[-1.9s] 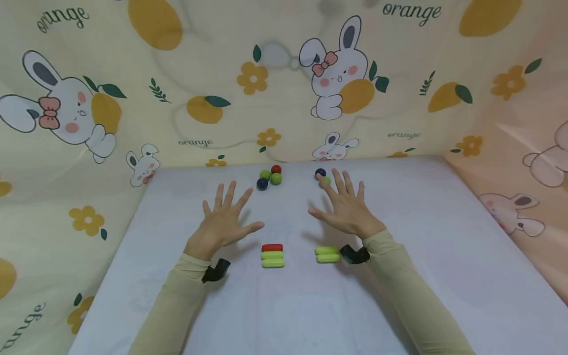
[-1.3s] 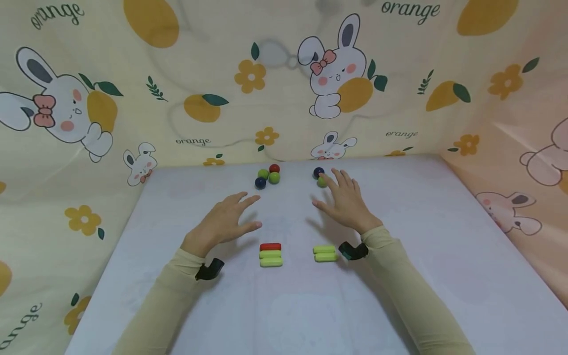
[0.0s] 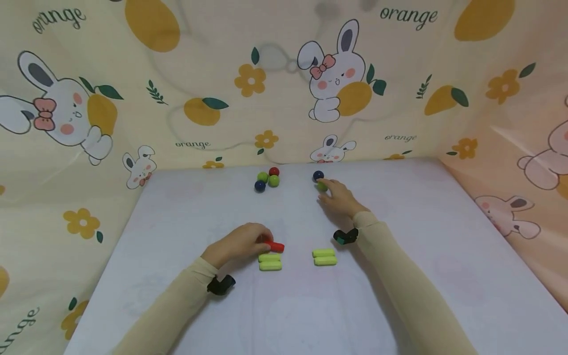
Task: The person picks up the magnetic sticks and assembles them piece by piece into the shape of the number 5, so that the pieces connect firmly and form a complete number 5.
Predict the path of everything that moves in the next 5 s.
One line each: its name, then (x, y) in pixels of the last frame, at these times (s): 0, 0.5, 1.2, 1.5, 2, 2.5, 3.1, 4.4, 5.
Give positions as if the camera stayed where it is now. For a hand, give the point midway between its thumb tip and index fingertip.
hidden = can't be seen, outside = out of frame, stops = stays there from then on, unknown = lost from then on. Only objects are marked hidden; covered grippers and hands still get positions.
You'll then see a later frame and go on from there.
red magnetic stick: (274, 247) (277, 232) (283, 227) (284, 227) (286, 228) (286, 229) (287, 225) (295, 222) (295, 221)
green magnetic ball: (322, 185) (327, 194) (323, 205) (316, 213) (310, 222) (303, 226) (303, 222) (310, 220) (311, 219)
left hand: (276, 246) (280, 235) (285, 230) (287, 231) (289, 230) (290, 231) (290, 228) (290, 225) (278, 208)
right hand: (324, 187) (329, 193) (326, 205) (320, 213) (313, 220) (306, 225) (305, 222) (312, 220) (313, 219)

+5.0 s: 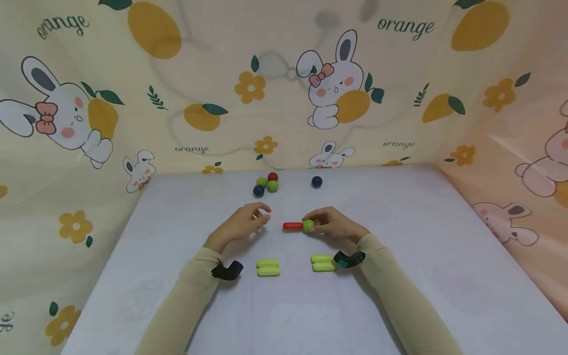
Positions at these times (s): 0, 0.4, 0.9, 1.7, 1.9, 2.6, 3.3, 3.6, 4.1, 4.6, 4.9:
dark blue magnetic ball: (259, 191) (259, 191) (259, 191) (257, 193) (256, 196) (258, 205) (262, 209) (266, 214) (274, 227) stops
left hand: (276, 215) (266, 197) (263, 188) (264, 193) (263, 195) (266, 202) (269, 205) (275, 215) (282, 226) stops

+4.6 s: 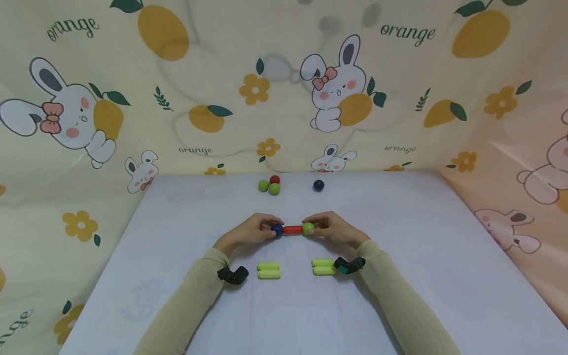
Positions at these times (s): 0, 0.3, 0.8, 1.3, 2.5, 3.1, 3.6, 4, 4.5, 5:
lime green magnetic stick: (268, 266) (268, 266) (268, 266) (268, 266) (269, 266) (268, 258) (271, 248) (274, 244) (275, 243) (276, 238)
left hand: (285, 228) (285, 228) (284, 226) (281, 220) (276, 264) (276, 256) (278, 247) (280, 241) stops

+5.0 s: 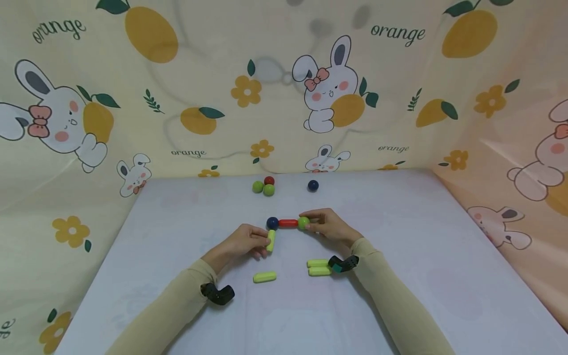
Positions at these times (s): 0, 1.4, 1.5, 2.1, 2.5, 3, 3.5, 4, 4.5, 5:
dark blue magnetic ball: (312, 185) (312, 185) (312, 185) (312, 185) (312, 185) (313, 185) (312, 189) (314, 190) (309, 202) (294, 220)
right hand: (307, 222) (307, 220) (307, 219) (316, 215) (323, 196) (319, 184) (316, 188) (319, 189) (314, 201) (298, 219)

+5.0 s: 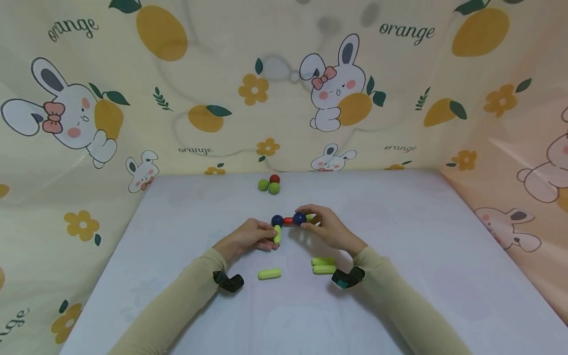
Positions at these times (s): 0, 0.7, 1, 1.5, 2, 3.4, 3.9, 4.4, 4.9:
dark blue magnetic ball: (299, 218) (281, 244) (280, 248) (279, 247) (280, 243) stops
right hand: (303, 218) (285, 243) (284, 248) (282, 249) (282, 244) (304, 216) (310, 220) (323, 244) (324, 250)

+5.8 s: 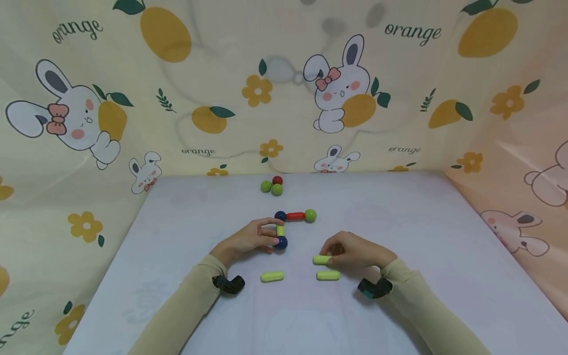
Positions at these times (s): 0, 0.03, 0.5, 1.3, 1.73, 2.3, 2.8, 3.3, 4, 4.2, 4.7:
lime green magnetic stick: (324, 259) (324, 257) (316, 240) (298, 241) (298, 242) stops
right hand: (330, 261) (330, 259) (322, 240) (303, 241) (303, 241) (303, 240) (307, 236) (313, 229) (316, 227) (316, 227) (321, 230)

